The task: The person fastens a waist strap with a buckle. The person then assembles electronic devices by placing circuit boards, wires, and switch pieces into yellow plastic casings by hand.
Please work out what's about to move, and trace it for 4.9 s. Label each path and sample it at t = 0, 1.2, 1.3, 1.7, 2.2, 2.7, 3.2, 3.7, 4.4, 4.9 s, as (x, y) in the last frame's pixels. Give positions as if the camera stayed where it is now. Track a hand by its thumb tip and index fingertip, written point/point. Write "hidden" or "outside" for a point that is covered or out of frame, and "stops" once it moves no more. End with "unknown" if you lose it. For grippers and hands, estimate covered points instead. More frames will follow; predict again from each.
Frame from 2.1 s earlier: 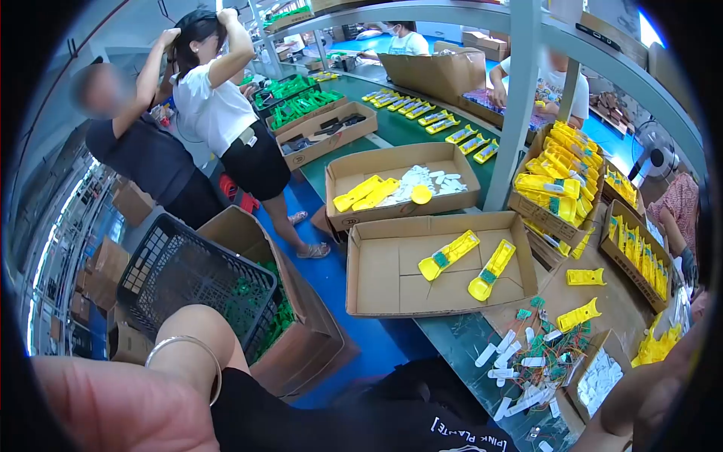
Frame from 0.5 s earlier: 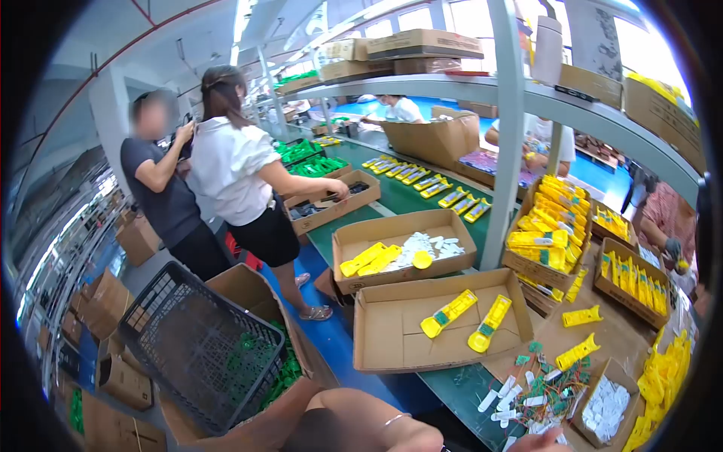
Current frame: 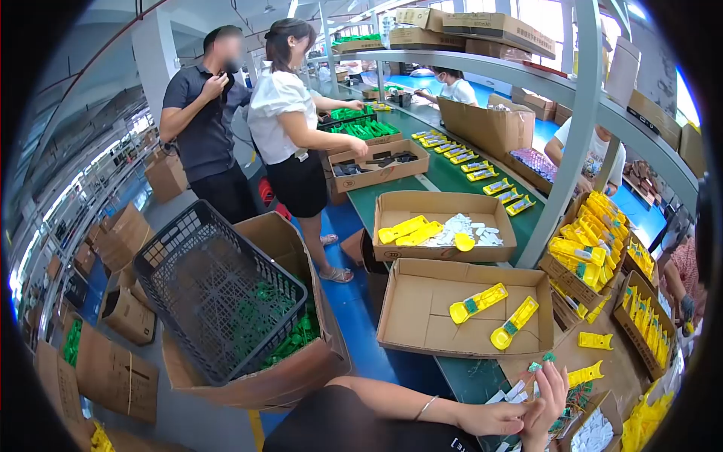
yellow plastic casing: (584, 374) (584, 374) (584, 374) (584, 374) (576, 370) (537, 393) (524, 394) (549, 372) (545, 402) (548, 381)
white oval switch piece: hidden hidden hidden hidden hidden hidden hidden hidden (574, 355) (550, 394)
left hand: (519, 429)/(535, 419) (569, 447)/(584, 437) (576, 445)/(588, 441) (541, 398)/(542, 390) (541, 402)/(557, 388) (544, 378)/(540, 406) (536, 414)/(551, 395) (541, 404)/(552, 366) (530, 416)/(556, 385) (549, 398)/(552, 369)
right hand: (539, 399)/(539, 374) (531, 413)/(537, 406) (535, 411)/(541, 404) (584, 427)/(588, 424) (592, 368)/(590, 363) (551, 396)/(553, 380) (526, 425)/(538, 408) (590, 438)/(597, 433) (580, 365)/(584, 361) (550, 396)/(552, 394)

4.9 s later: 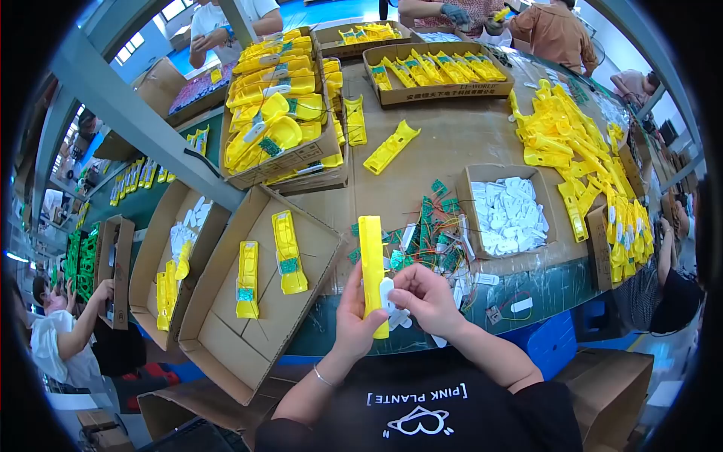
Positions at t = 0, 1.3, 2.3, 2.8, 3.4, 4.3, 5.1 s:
yellow plastic casing: (373, 275) (342, 232) (351, 236) (366, 237) (375, 244) (375, 248) (362, 230)
white oval switch piece: (387, 294) (365, 259) (343, 260) (355, 263) (362, 271) (362, 284) (351, 271)
green circuit board with wires and white light strip: hidden (377, 234) (359, 269) (366, 273) (372, 279) (378, 289) (366, 273)
left hand: (387, 309)/(361, 260) (371, 262)/(348, 230) (331, 265)/(358, 239) (343, 270)/(370, 242) (349, 274)/(378, 256) (384, 286)/(381, 261) (378, 281)/(366, 240)
right hand: (390, 298)/(391, 289) (388, 227)/(392, 221) (371, 277)/(371, 257) (384, 287)/(377, 266) (390, 296)/(383, 273) (401, 290)/(397, 266) (428, 244)/(436, 237)

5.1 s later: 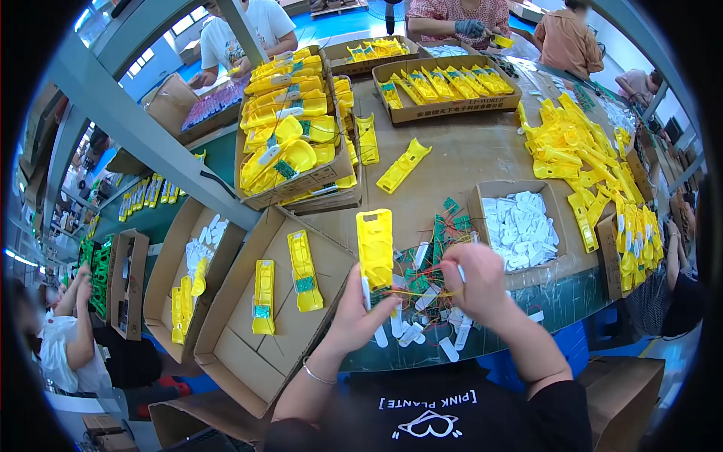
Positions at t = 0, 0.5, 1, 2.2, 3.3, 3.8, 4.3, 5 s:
yellow plastic casing: (376, 251) (376, 264) (396, 273) (390, 314) (371, 318) (273, 320) stops
white oval switch piece: (366, 292) (379, 305) (388, 314) (362, 349) (350, 344) hidden hidden hidden
green circuit board with wires and white light strip: (381, 294) (394, 298) (399, 310) (379, 349) (366, 351) (312, 343) (275, 335) (273, 334)
yellow casing with green circuit board: (263, 296) (263, 296) (263, 296) (263, 296) (263, 296) (288, 295) (291, 289) (291, 289)
left hand: (393, 301)/(381, 261) (410, 304)/(386, 276) (407, 315)/(387, 277) (386, 362)/(383, 312) (369, 357)/(364, 316) (279, 333)/(274, 314) (255, 329)/(232, 316) (419, 304)/(421, 293)
right hand: (441, 265)/(448, 258) (402, 311)/(412, 297) (425, 277)/(416, 257) (401, 305)/(392, 273) (390, 298)/(382, 273) (494, 254)/(494, 242) (569, 181)/(574, 172) (515, 155)/(518, 141)

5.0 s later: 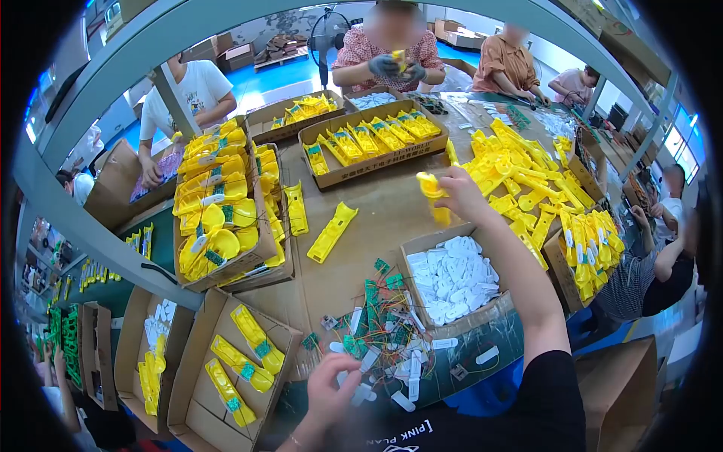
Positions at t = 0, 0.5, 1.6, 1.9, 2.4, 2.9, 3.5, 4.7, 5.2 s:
yellow plastic casing: (434, 195) (330, 296) (312, 324) (304, 346) (301, 350) (302, 355) (289, 355) (295, 344) (299, 339)
yellow plastic casing: (441, 209) (319, 280) (302, 313) stops
white oval switch piece: hidden hidden (349, 341) (322, 365) (318, 375) (324, 375) (304, 375) (308, 365) (292, 361)
green circuit board with wires and white light strip: hidden hidden hidden hidden hidden hidden hidden (335, 345) (311, 367)
left hand: (352, 372)/(351, 363) (314, 300)/(332, 292) (337, 357)/(298, 323) (333, 380)/(295, 337) (322, 377)/(302, 346) (332, 389)/(291, 346) (314, 380)/(297, 355) (312, 369)/(313, 339) (279, 362)/(303, 337)
right hand: (440, 204)/(442, 190) (363, 329)/(356, 321) (356, 342)/(359, 328) (325, 365)/(326, 350) (327, 375)/(330, 363) (327, 377)/(331, 371) (357, 322)/(354, 316) (340, 345)/(341, 336) (320, 364)/(321, 355)

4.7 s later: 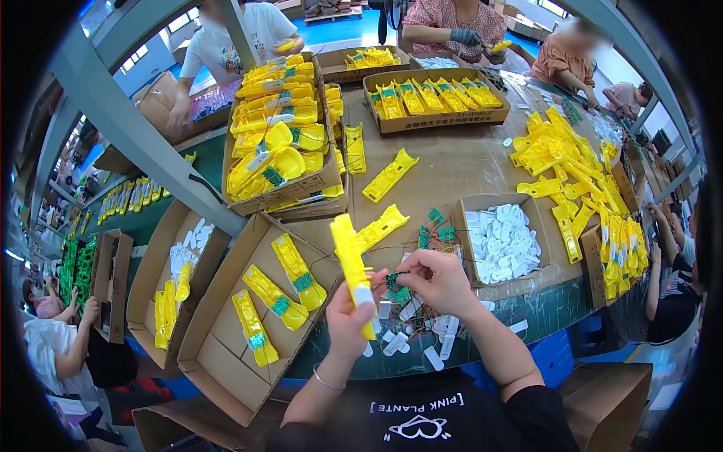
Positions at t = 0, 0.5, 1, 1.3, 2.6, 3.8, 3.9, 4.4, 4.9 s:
yellow plastic casing: (354, 275) (359, 270) (362, 273) (349, 271) (377, 276) (377, 283) (373, 274) (355, 259) (364, 269)
white oval switch piece: (364, 298) (347, 293) (349, 298) hidden (364, 302) (363, 323) (361, 309) (349, 294) (358, 306)
green circuit board with wires and white light strip: (394, 281) (368, 301) (362, 306) (352, 303) (375, 310) (379, 324) (379, 314) (359, 295) (375, 307)
left hand: (370, 302)/(373, 272) (334, 292)/(361, 269) (336, 296)/(365, 276) (327, 295)/(356, 278) (355, 302)/(377, 282) (385, 323)/(381, 299) (381, 313)/(379, 291) (368, 298)/(337, 248) (389, 315)/(380, 283)
right hand: (400, 282)/(403, 273) (379, 298)/(382, 289) (369, 305)/(375, 296) (362, 315)/(362, 298) (389, 322)/(386, 304) (396, 327)/(397, 309) (401, 314)/(396, 295) (415, 319)/(418, 304) (420, 280)/(428, 270)

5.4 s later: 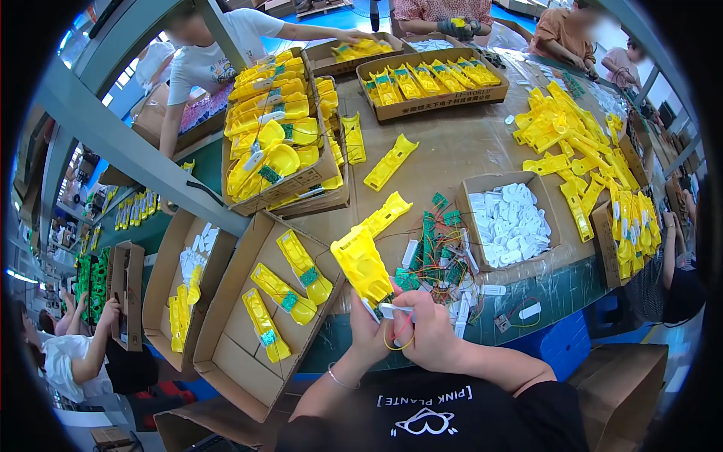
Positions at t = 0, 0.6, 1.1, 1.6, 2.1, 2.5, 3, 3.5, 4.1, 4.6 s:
yellow plastic casing: (363, 268) (365, 278) (387, 289) (391, 295) (400, 302) (394, 299) (391, 299) (370, 281) (366, 285) (277, 300)
white oval switch piece: (371, 310) (371, 307) (372, 305) (376, 327) (379, 328) (373, 325) (372, 322) hidden hidden hidden
green circuit board with wires and white light strip: (382, 303) (364, 306) (385, 320) (388, 332) (393, 338) (388, 333) (387, 331) (370, 312) (368, 314) (290, 323)
left hand: (403, 307)/(378, 281) (335, 299)/(385, 296) (361, 309)/(398, 300) (380, 336)/(393, 289) (401, 347)/(402, 297) (396, 341)/(400, 298) (397, 336)/(393, 290) (341, 291)/(379, 278) (342, 301)/(374, 283) (289, 325)/(290, 302)
right hand: (394, 314)/(403, 299) (428, 275)/(420, 261) (422, 262)/(426, 254) (412, 268)/(408, 255) (415, 250)/(411, 241) (414, 273)/(405, 246) (408, 270)/(402, 245) (390, 327)/(386, 309) (377, 322)/(376, 309) (451, 266)/(453, 245)

